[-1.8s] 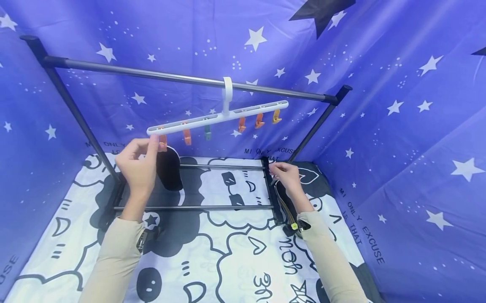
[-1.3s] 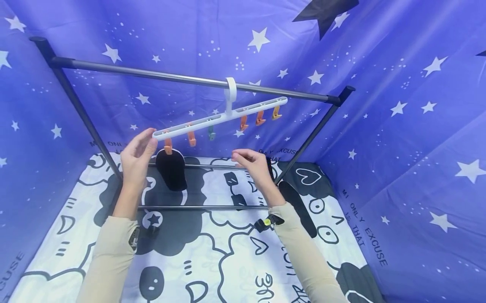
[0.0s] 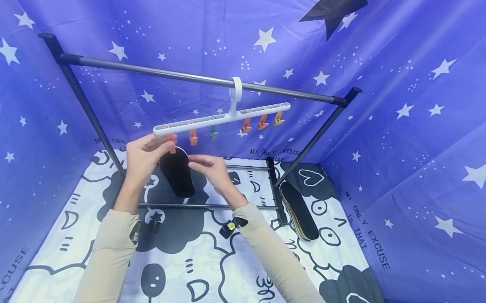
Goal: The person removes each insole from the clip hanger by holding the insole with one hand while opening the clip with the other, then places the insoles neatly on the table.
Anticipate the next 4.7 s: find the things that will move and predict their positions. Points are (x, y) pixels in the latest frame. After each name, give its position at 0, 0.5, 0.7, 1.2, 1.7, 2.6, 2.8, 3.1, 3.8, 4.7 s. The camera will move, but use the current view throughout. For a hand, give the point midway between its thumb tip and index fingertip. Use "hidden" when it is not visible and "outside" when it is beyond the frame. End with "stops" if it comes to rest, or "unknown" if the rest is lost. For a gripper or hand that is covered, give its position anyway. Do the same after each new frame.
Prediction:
white hanger with colored clips: (229, 117) (232, 117) (234, 118) (236, 119) stops

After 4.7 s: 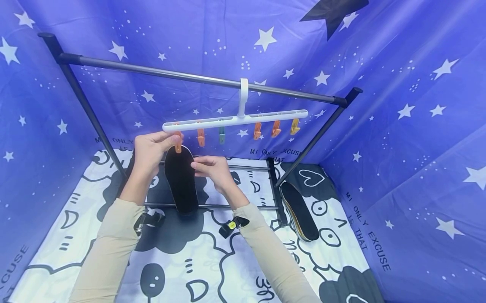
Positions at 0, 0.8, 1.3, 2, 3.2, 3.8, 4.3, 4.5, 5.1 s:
black insole: (181, 179) (182, 180) (181, 180) (183, 181) (197, 183) (208, 183) (223, 182) (228, 179) (249, 179)
right hand: (198, 163) (198, 163) (198, 164) (199, 164) (213, 168) (225, 167) (239, 166) (246, 165) (268, 165)

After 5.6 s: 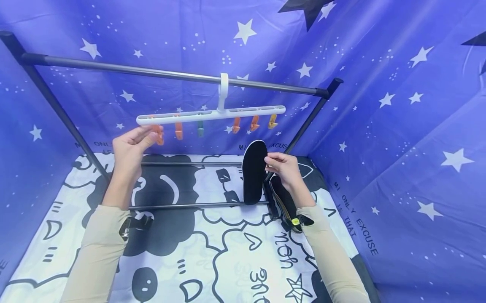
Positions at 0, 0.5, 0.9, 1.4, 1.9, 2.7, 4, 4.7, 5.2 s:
black insole: (254, 172) (270, 174) (279, 175) (289, 180) (294, 188) (295, 196) (292, 201) stops
right hand: (273, 158) (288, 159) (297, 159) (302, 162) (307, 169) (304, 177) (298, 182) (297, 185) (297, 186)

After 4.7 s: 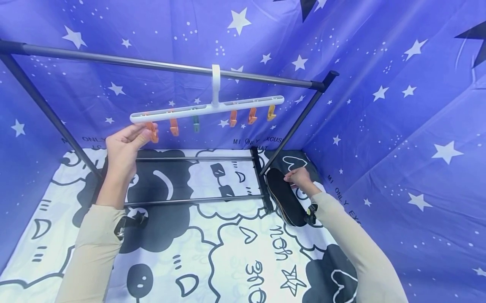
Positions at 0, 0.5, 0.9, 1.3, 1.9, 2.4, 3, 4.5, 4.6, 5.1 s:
left hand: (157, 125) (157, 125) (157, 126) (158, 126) (160, 127) (161, 127) (160, 126) (151, 119) (151, 119) (149, 116)

